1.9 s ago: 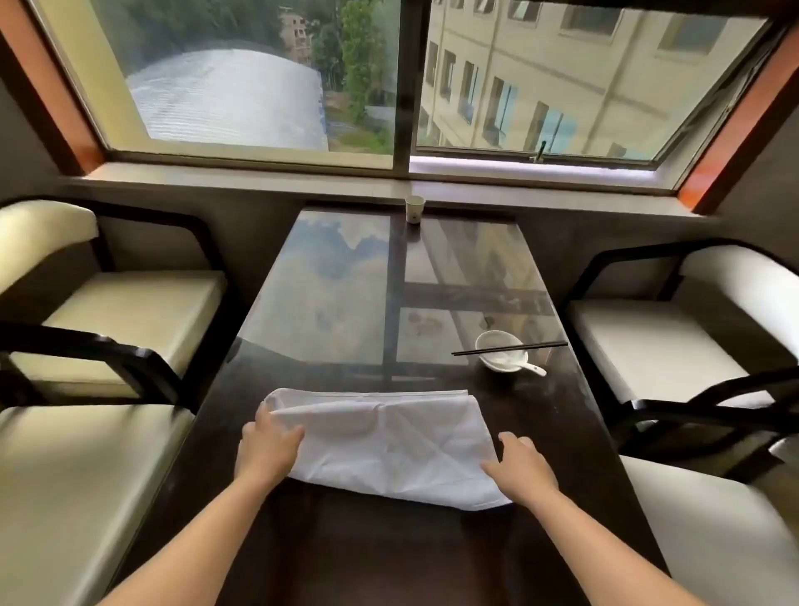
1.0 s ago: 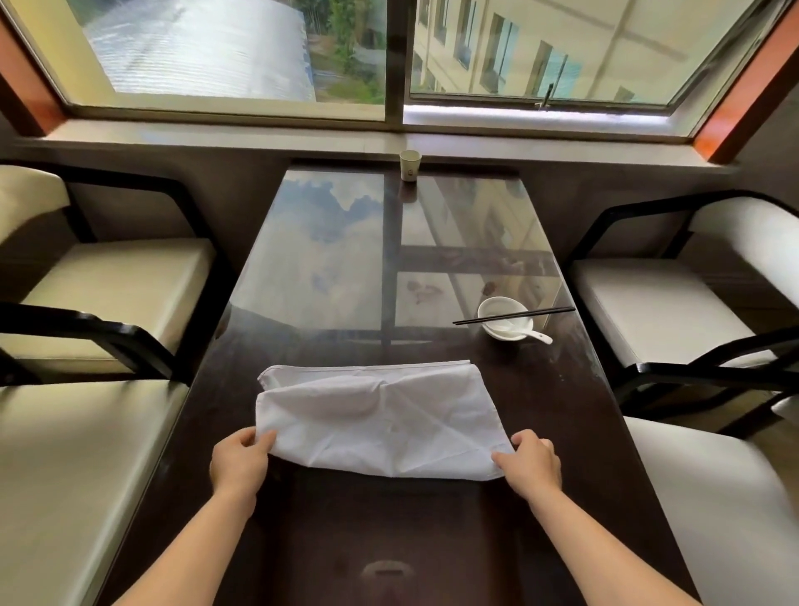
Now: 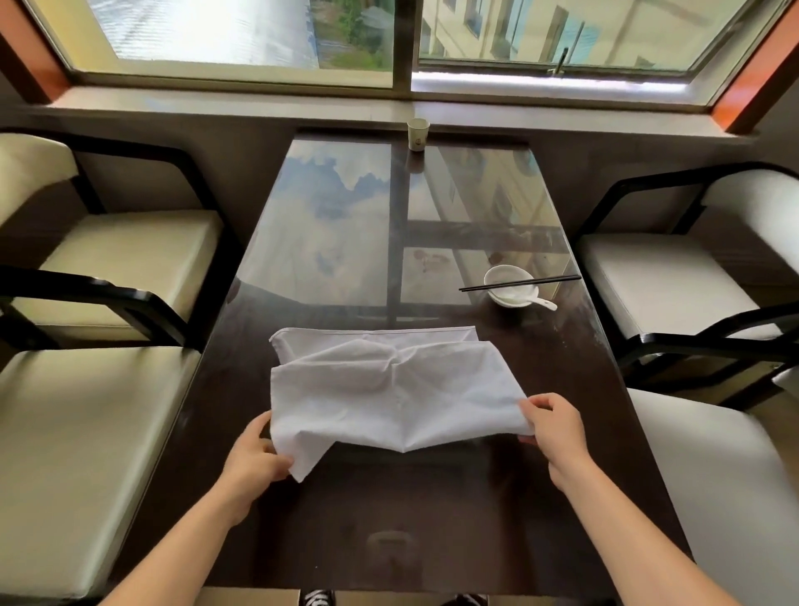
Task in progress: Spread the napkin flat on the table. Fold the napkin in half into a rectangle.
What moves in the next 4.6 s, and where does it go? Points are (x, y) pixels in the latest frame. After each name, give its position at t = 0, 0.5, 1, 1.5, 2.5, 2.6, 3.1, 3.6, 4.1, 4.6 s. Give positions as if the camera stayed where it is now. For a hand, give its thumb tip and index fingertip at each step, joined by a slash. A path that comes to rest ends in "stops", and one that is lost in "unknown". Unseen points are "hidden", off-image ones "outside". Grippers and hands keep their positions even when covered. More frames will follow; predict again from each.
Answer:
white cloth napkin: (395, 394) (391, 421) (394, 428) (390, 427) (393, 397) (395, 396) (393, 394) (394, 396) (393, 409) (392, 411)
left hand: (291, 467)/(274, 415) (257, 482)/(258, 465) (260, 411)/(252, 414) (292, 351)/(290, 357) (317, 324)/(314, 309) (332, 339)/(327, 322) (305, 425)/(286, 392) (275, 473)/(256, 452) (260, 506)/(259, 501) (244, 557)/(262, 516)
right hand: (526, 403)/(523, 405) (530, 456)/(534, 452) (508, 382)/(519, 391) (467, 334)/(480, 322) (472, 315)/(469, 311) (466, 331)/(465, 322) (486, 415)/(492, 384) (515, 484)/(525, 458) (523, 501)/(521, 494) (535, 517)/(521, 497)

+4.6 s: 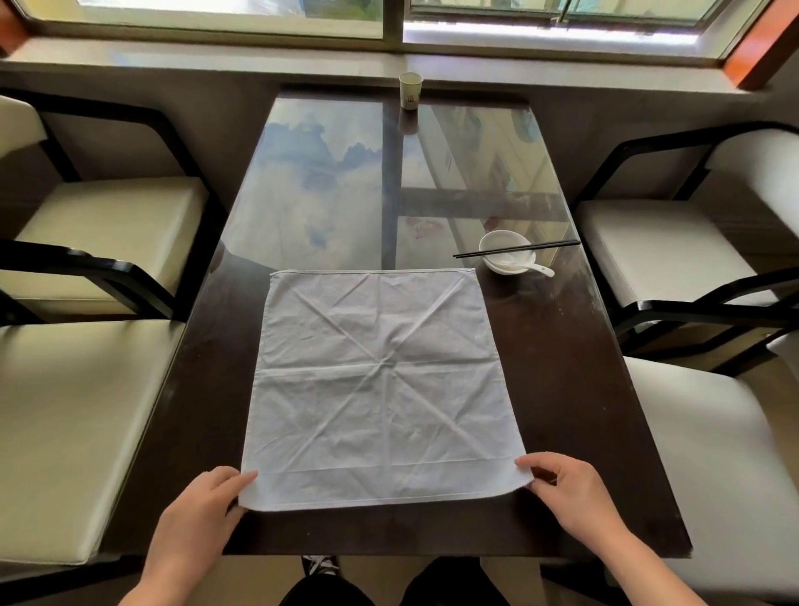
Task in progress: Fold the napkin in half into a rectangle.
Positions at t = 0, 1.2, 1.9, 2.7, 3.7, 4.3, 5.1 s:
white cloth napkin: (383, 381) (379, 376) (377, 355) (377, 335) stops
left hand: (235, 527)/(252, 487) (242, 420)/(240, 414) (253, 335)/(250, 333) (272, 286)/(269, 288) (271, 288)/(262, 285) (313, 332)/(294, 304) (403, 410)/(399, 374)
right hand: (528, 483)/(514, 464) (520, 401)/(521, 403) (494, 320)/(499, 326) (478, 275)/(480, 284) (476, 279)/(483, 280) (443, 323)/(450, 302) (494, 357)/(504, 355)

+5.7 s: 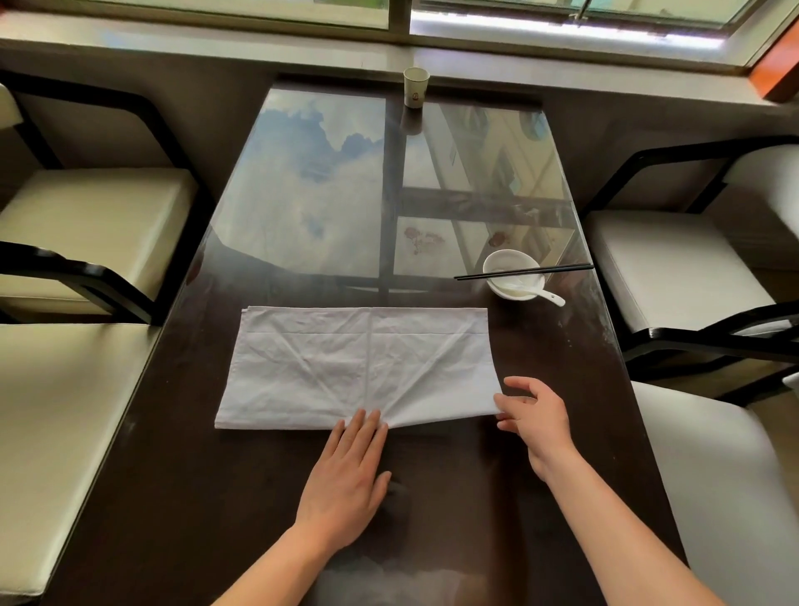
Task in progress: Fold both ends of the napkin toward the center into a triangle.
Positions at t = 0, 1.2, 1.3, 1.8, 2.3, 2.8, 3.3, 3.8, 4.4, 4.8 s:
white cloth napkin: (363, 367) (359, 373) (358, 371) (352, 368) (349, 367) stops
left hand: (388, 472)/(381, 425) (381, 453)/(381, 456) (390, 453)/(388, 450) (391, 423)/(375, 413) (370, 420)/(368, 421) (372, 426)/(370, 425) (374, 437)/(373, 434) (375, 440)/(374, 430) (386, 467)/(380, 421) (389, 481)/(375, 430)
right hand: (498, 397)/(505, 380) (465, 362)/(465, 361) (455, 350)/(455, 351) (403, 321)/(405, 326) (385, 317)/(391, 320) (382, 318)/(391, 322) (386, 322)/(389, 321) (387, 324)/(392, 322) (400, 409)/(389, 385) (407, 446)/(398, 404)

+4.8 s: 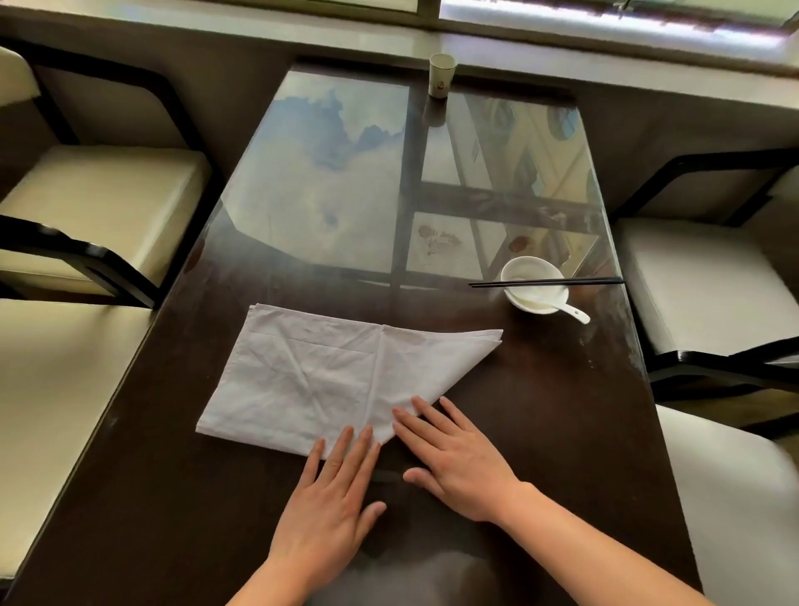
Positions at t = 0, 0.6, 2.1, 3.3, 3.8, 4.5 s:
left hand: (382, 504)/(371, 445) (383, 456)/(364, 424) (402, 494)/(389, 438) (405, 503)/(388, 440) (221, 409)/(176, 399) (227, 392)/(219, 384)
right hand: (404, 467)/(398, 418) (488, 346)/(492, 320) (412, 457)/(402, 402) (471, 403)/(482, 349) (402, 398)/(400, 373) (379, 422)/(376, 402)

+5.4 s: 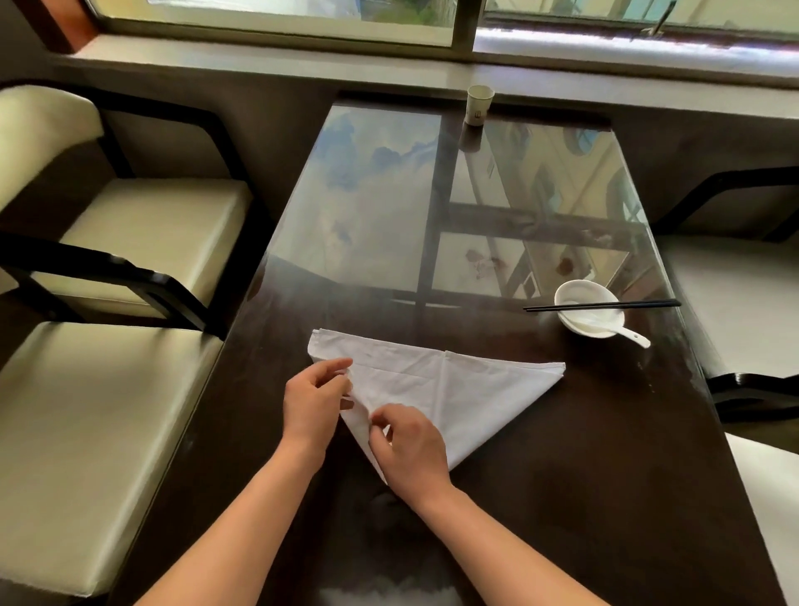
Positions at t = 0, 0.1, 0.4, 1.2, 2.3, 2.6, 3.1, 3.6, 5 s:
left hand: (345, 377)/(350, 355) (338, 383)/(344, 346) (339, 363)/(349, 328) (361, 341)/(368, 318) (394, 385)/(391, 343) (368, 363)/(337, 327) (383, 369)/(353, 348) (420, 440)/(417, 441) (383, 452)/(365, 413)
right hand: (372, 420)/(368, 423) (377, 418)/(373, 418) (408, 398)/(401, 397) (439, 385)/(437, 388) (396, 466)/(398, 417) (400, 488)/(411, 431) (470, 368)/(475, 340) (453, 350)/(452, 354) (460, 387)/(461, 373)

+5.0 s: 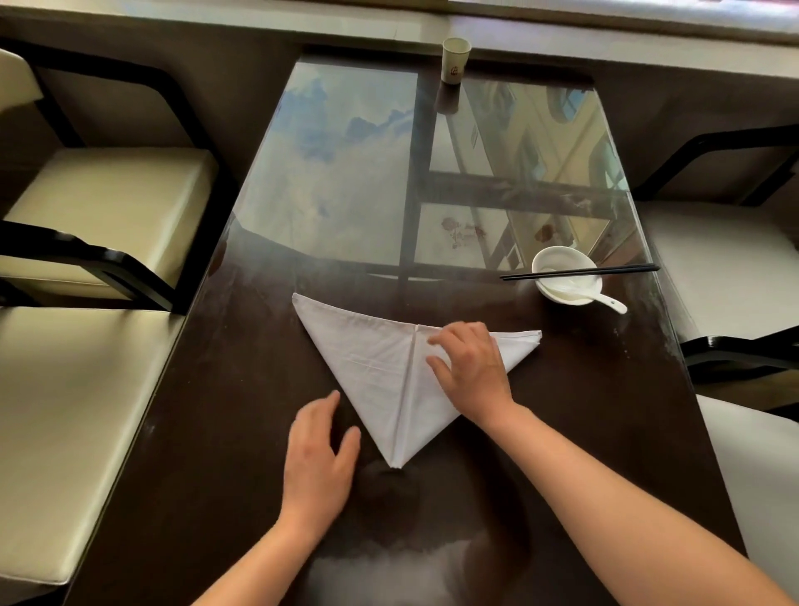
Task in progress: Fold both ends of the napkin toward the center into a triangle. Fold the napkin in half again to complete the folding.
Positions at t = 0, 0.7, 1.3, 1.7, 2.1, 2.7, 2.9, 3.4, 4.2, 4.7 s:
white cloth napkin: (403, 372) (407, 373) (428, 374) (455, 381) (446, 355) (451, 363) (452, 362) (453, 363) (453, 364) (453, 370)
left hand: (355, 429)/(335, 391) (352, 339)/(336, 341) (392, 318)/(385, 312) (440, 332)/(434, 328) (443, 425)/(438, 400) (435, 451)/(446, 418) (434, 446)/(445, 417) (444, 441)/(452, 410) (441, 452)/(447, 421) (417, 414)/(406, 401)
right hand: (435, 360)/(435, 346) (443, 393)/(447, 383) (444, 367)/(445, 354) (428, 301)/(429, 306) (485, 328)/(481, 324) (512, 339)/(512, 342) (519, 338)/(518, 342) (527, 339)/(536, 332) (523, 329)/(538, 317) (530, 339)/(529, 335)

